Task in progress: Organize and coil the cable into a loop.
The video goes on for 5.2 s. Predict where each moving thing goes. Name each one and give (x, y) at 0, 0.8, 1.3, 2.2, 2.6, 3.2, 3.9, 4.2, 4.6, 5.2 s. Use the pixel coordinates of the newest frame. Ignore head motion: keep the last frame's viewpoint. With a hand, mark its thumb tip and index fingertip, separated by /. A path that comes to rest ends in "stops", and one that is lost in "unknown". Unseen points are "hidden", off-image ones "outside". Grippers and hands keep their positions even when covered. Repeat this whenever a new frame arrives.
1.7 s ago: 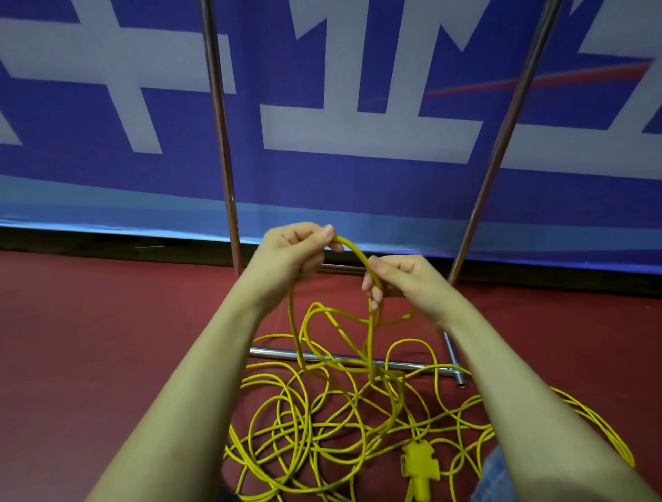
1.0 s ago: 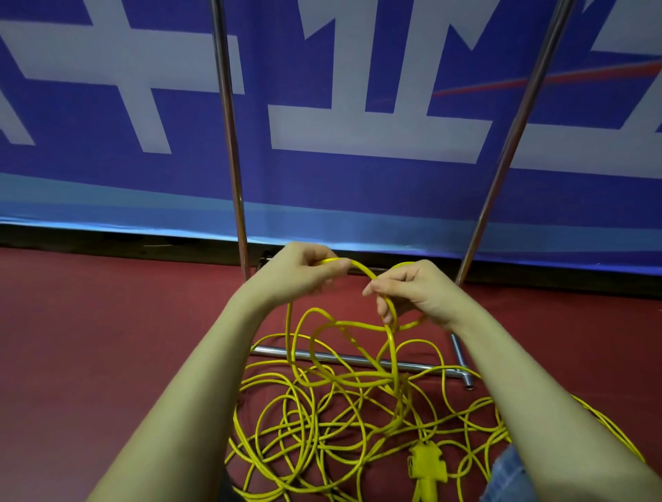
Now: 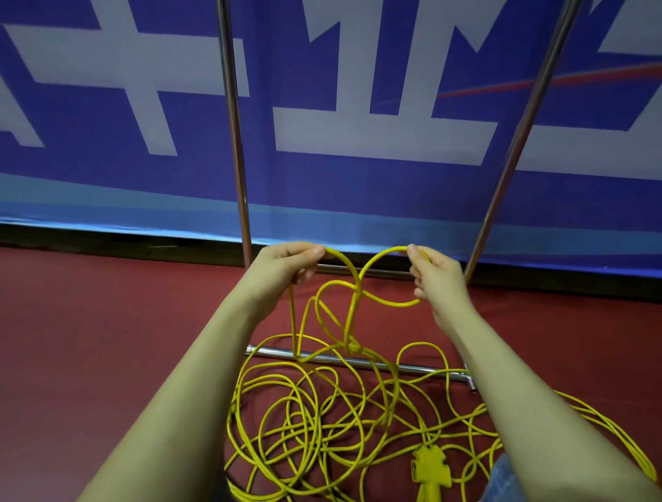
left hand: (325, 248)/(332, 264) (313, 240)/(327, 252) (342, 255)/(338, 262) (350, 261)/(346, 274) (349, 253)/(344, 265) (332, 234)/(334, 256) (315, 247)/(326, 245) (347, 264)/(336, 276) (328, 231)/(310, 255) (331, 229)/(321, 253)
right hand: (409, 246)/(399, 252) (372, 265)/(364, 279) (364, 272)/(358, 290) (370, 279)/(368, 291) (371, 290)/(360, 288) (377, 284)/(363, 280) (359, 283)/(354, 286) (351, 290)/(351, 291) (394, 274)/(387, 273) (353, 276)/(350, 275)

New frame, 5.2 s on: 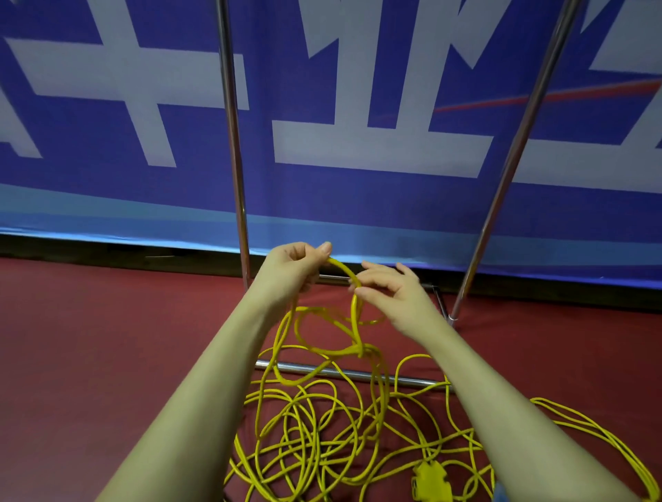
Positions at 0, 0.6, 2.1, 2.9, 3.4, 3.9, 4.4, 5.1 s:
yellow extension cable: (357, 388) (358, 395) (360, 397) (361, 397) (363, 401) stops
left hand: (331, 244)/(321, 269) (332, 266)/(328, 278) (319, 250)/(328, 260) (317, 261)/(306, 242) (313, 262)/(290, 223) (307, 261)/(296, 288) (283, 260)/(283, 268) (295, 254)/(291, 263)
right hand: (353, 291)/(349, 290) (378, 283)/(374, 285) (349, 307)/(338, 322) (361, 292)/(367, 295) (375, 286)/(388, 299) (378, 286)/(384, 289) (402, 258)/(396, 267) (380, 264)/(378, 265)

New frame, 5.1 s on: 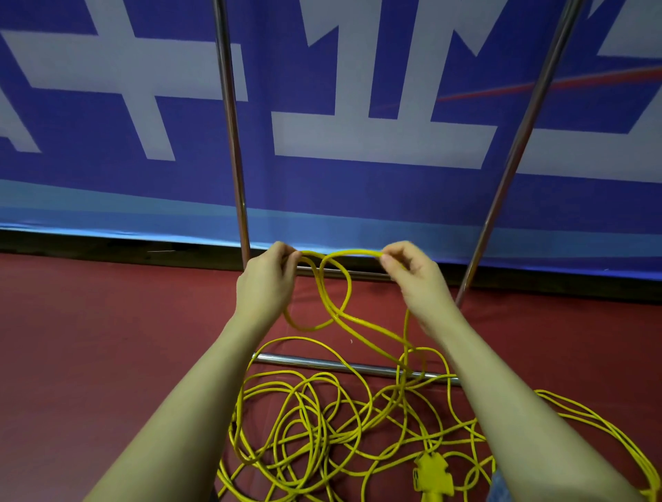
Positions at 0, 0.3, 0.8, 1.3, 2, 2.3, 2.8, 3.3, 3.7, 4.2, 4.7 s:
yellow extension cable: (362, 398) (368, 399) (361, 404) (348, 415) (342, 424) (341, 425) (342, 422) (342, 422) (340, 427) (346, 428) (346, 421)
left hand: (295, 248)/(291, 257) (297, 252)/(298, 262) (305, 234)/(310, 247) (271, 253)/(274, 266) (274, 274)/(274, 288) (300, 273)/(287, 249) (305, 253)/(312, 262) (295, 275)/(296, 284) (305, 252)/(307, 267) (314, 270)/(316, 286) (281, 252)/(284, 270)
right hand: (381, 257)/(379, 259) (407, 252)/(404, 261) (365, 268)/(351, 259) (371, 281)/(369, 294) (368, 289)/(365, 303) (350, 277)/(354, 295) (351, 275)/(351, 293) (353, 291)/(355, 310) (342, 291)/(340, 312) (359, 295)/(359, 312) (370, 307)/(367, 318)

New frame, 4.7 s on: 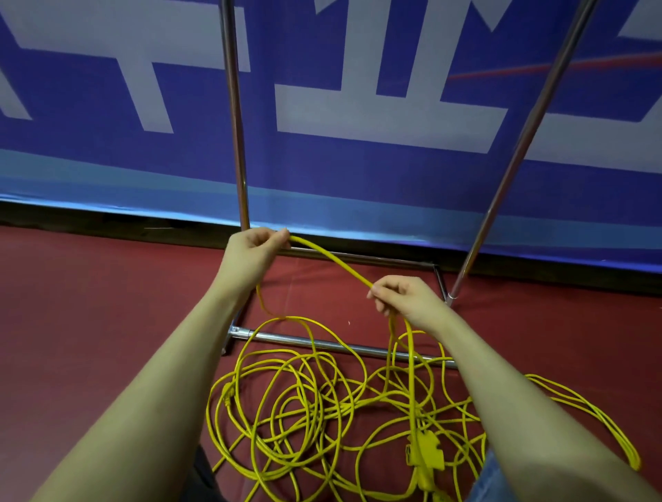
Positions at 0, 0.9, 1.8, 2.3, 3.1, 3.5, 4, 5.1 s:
left hand: (284, 230)/(288, 248) (281, 237)/(286, 252) (304, 223)/(308, 244) (287, 218)/(301, 231) (300, 216)/(309, 224) (284, 221)/(284, 229) (305, 215)/(308, 223) (328, 219)/(336, 233)
right hand: (373, 288)/(369, 299) (366, 304)/(365, 314) (360, 304)/(357, 301) (353, 276)/(348, 288) (351, 293)/(352, 303) (354, 302)/(361, 299) (374, 308)/(367, 306) (359, 306)/(361, 313)

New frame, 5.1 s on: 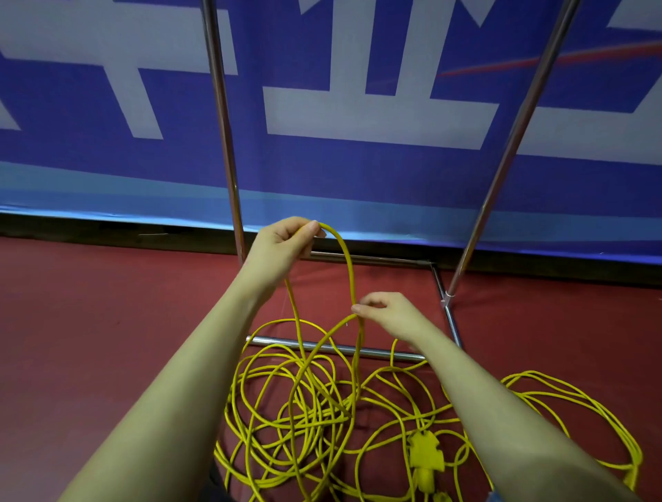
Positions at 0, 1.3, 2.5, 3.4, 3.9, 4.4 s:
yellow extension cable: (346, 398) (370, 366) (341, 370) (348, 381) stops
left hand: (315, 222)/(325, 236) (357, 173)/(355, 184) (291, 213)/(303, 219) (294, 214)/(305, 222) (305, 265)/(294, 277) (304, 225)/(315, 234)
right hand: (352, 309)/(354, 315) (382, 171)/(396, 173) (365, 253)/(364, 264) (378, 310)/(365, 301) (391, 269)/(383, 274) (366, 305)/(348, 292)

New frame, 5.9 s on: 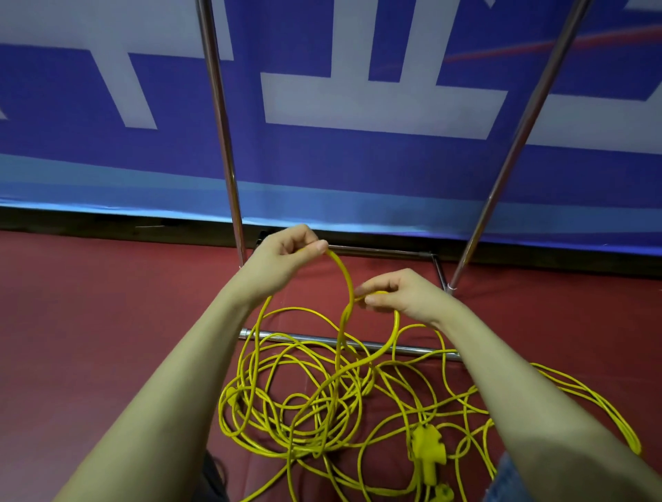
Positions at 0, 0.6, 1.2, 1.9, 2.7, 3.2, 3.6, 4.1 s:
yellow extension cable: (346, 391) (353, 401) (372, 425) (365, 429) (352, 421) (352, 414) (355, 409) (360, 415)
left hand: (326, 243)/(313, 257) (319, 237)/(326, 244) (327, 198)/(347, 215) (324, 259)/(335, 277) (305, 242)/(312, 250) (306, 210)/(312, 230) (292, 251)/(309, 262) (335, 233)/(339, 257)
right hand: (366, 300)/(352, 289) (406, 251)/(397, 257) (389, 269)/(375, 277) (383, 252)/(384, 264) (374, 249)/(370, 259) (358, 275)/(355, 295) (388, 257)/(381, 265) (371, 254)/(368, 266)

